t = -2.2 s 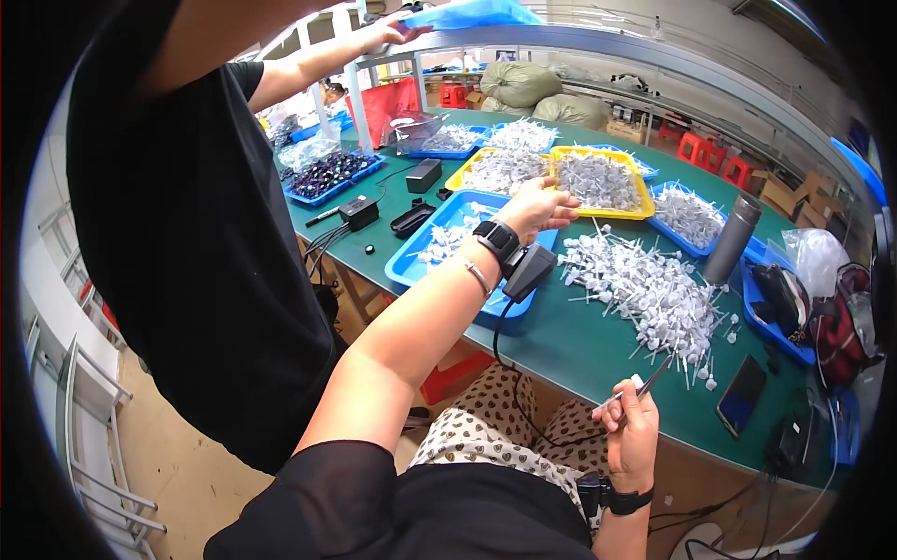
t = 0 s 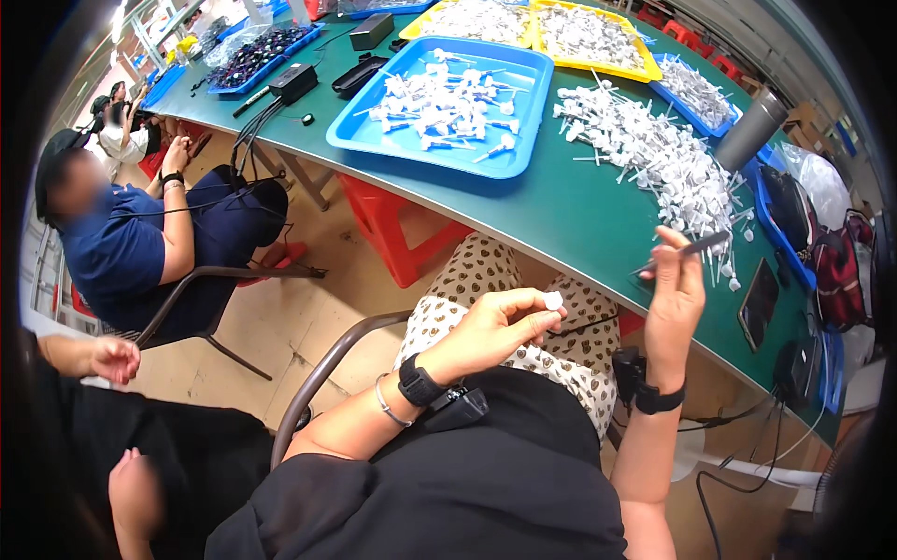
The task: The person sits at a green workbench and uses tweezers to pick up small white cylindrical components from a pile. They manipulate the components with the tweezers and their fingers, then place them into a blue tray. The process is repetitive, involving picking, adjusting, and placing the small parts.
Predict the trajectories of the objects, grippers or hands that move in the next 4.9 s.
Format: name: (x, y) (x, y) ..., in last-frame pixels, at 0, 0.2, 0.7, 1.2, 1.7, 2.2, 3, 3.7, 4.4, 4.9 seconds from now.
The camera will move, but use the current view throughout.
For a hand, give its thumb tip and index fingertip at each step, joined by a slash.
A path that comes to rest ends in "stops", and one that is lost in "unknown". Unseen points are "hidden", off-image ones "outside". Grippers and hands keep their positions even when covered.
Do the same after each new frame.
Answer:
metal tweezers: (684, 252) (677, 270) (641, 323) (633, 324) (633, 319) (632, 318) (628, 328) (616, 334) (620, 325) (621, 322)
small white cylindrical component with stem: (554, 301) (549, 306) (558, 318) (556, 325) (554, 327) stops
left hand: (553, 319)/(564, 314) (546, 323)/(557, 317) (554, 330)/(562, 316) (552, 332)/(561, 320) (554, 334)/(561, 322) (553, 336)/(560, 325) (547, 334)/(558, 323) stops
right hand: (671, 247)/(658, 240) (645, 267)/(646, 263) (593, 319)/(593, 307) (579, 318)/(578, 315) (583, 316)/(580, 313) (580, 316)/(577, 313) (572, 323)/(573, 310) (559, 327)/(562, 320) (565, 323)/(565, 317) (569, 318)/(566, 316)

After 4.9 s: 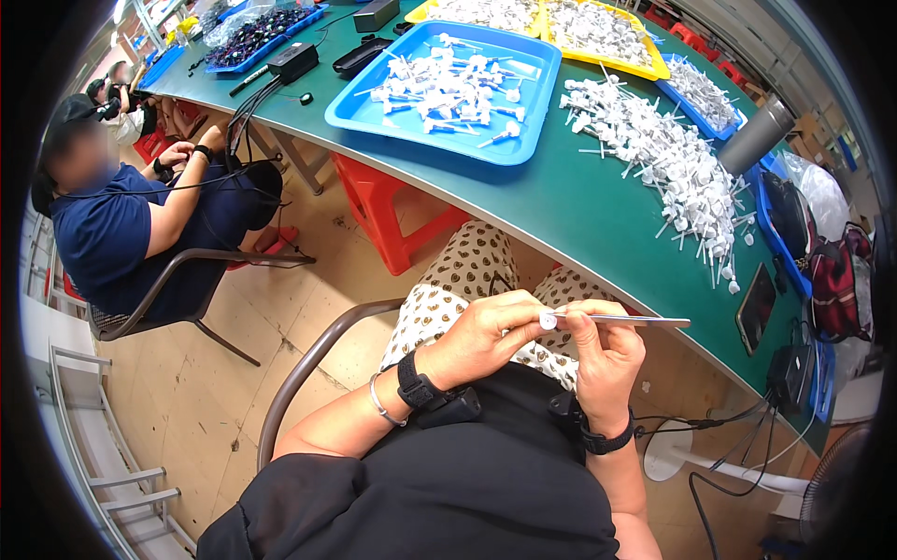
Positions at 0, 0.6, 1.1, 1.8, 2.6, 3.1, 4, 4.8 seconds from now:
metal tweezers: (622, 319) (617, 327) (623, 322) (624, 318) (614, 324) (627, 320) (618, 325) (589, 299)
small white cylindrical component with stem: (547, 321) (548, 324) (545, 314) (547, 318) (546, 323) (540, 316) (546, 321) (527, 284)
left hand: (543, 329)/(554, 318) (545, 334)/(555, 321) (542, 324)/(550, 311) (543, 326)/(550, 315) (544, 327)/(552, 316) (538, 324)/(546, 313) (545, 328)/(551, 316) (531, 304)/(540, 274)

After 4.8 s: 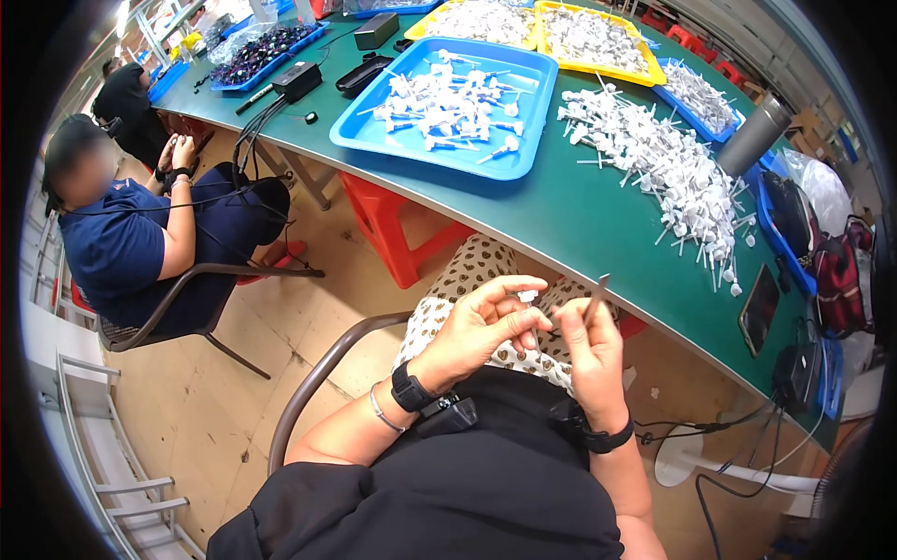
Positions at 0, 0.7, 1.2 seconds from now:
metal tweezers: (590, 308) (569, 320) (573, 324)
small white cylindrical component with stem: (528, 295) (542, 311) (544, 315)
left hand: (533, 314)/(542, 284) (534, 313)/(550, 296) (539, 319)/(553, 299)
right hand: (569, 312)/(562, 319) (545, 331)/(530, 340) (543, 333)/(533, 345)

